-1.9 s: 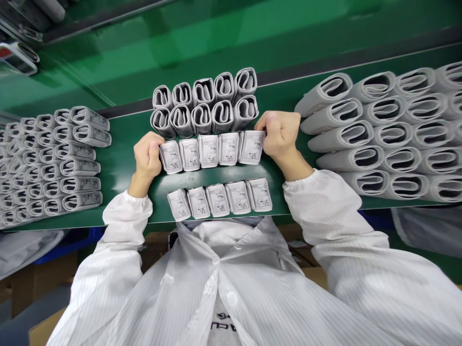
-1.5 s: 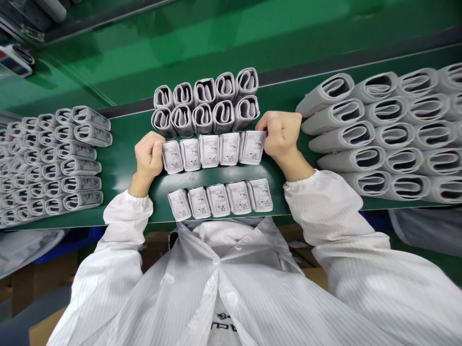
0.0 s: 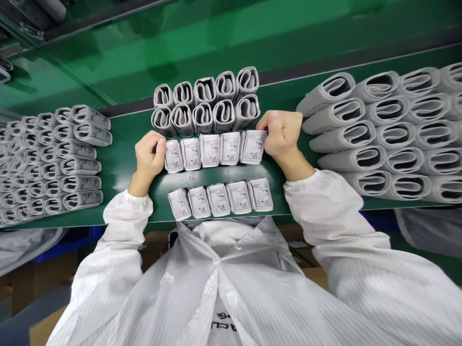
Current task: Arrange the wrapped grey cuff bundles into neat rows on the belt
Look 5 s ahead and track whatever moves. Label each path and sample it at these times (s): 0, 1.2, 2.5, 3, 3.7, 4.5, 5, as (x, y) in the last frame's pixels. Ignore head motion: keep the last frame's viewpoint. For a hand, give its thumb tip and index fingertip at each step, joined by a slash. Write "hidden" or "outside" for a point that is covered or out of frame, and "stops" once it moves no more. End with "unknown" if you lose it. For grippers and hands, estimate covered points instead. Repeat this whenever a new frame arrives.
row of five rolled grey cuffs: (210, 151) (210, 150) (210, 150) (211, 150) (196, 141) stops
row of five rolled grey cuffs: (219, 200) (219, 200) (219, 200) (219, 200) (216, 195) (212, 182) (212, 183)
left hand: (163, 139)/(164, 148) (163, 139)/(163, 149) (163, 139)/(164, 149) (163, 139)/(164, 149) (185, 210)/(174, 179) (184, 199)/(170, 171) (183, 199)/(170, 172)
right hand: (272, 111)/(259, 135) (272, 111)/(260, 137) (272, 111)/(260, 138) (273, 111)/(260, 137) (252, 179)/(253, 182) unknown

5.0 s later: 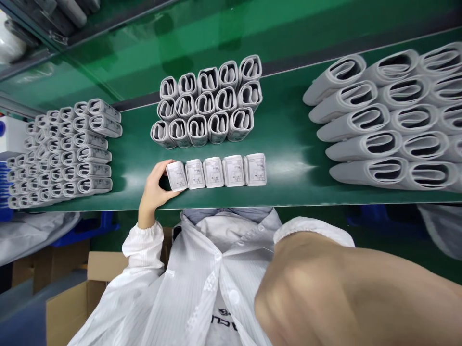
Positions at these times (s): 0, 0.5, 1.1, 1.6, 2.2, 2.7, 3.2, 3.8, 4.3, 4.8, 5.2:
left hand: (185, 188)/(173, 161) (186, 188)/(174, 161) (185, 189)/(172, 159) (179, 193)/(163, 159) stops

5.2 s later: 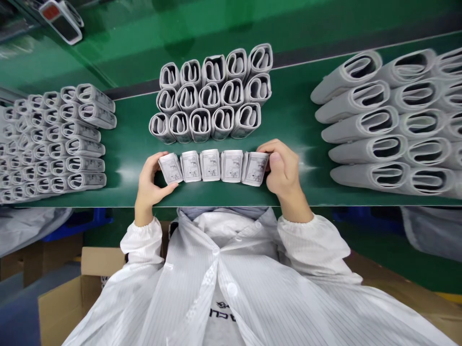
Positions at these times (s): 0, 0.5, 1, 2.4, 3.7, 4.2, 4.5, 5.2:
right hand: (272, 152)/(258, 159) (269, 152)/(257, 159) (267, 151)/(256, 159) (254, 155)/(258, 161) (256, 154)/(255, 165) stops

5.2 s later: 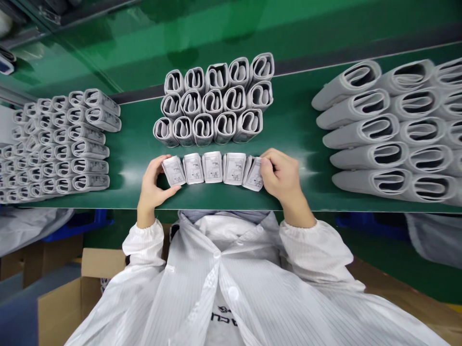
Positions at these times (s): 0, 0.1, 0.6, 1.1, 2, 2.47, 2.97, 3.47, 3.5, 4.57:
right hand: (260, 158)/(262, 170) (259, 158)/(262, 170) (258, 156)/(261, 170) (257, 156)/(260, 169) (258, 156)/(260, 169) (280, 157)/(273, 166) unknown

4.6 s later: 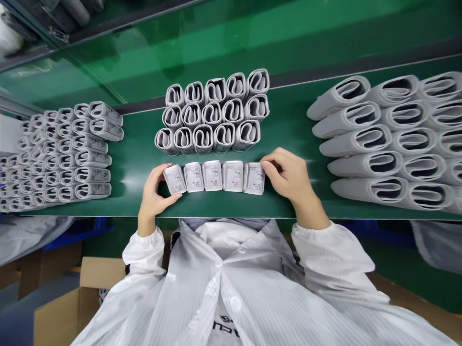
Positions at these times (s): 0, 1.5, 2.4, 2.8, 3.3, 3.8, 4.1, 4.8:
right hand: (261, 161)/(260, 168) (253, 168)/(260, 174) stops

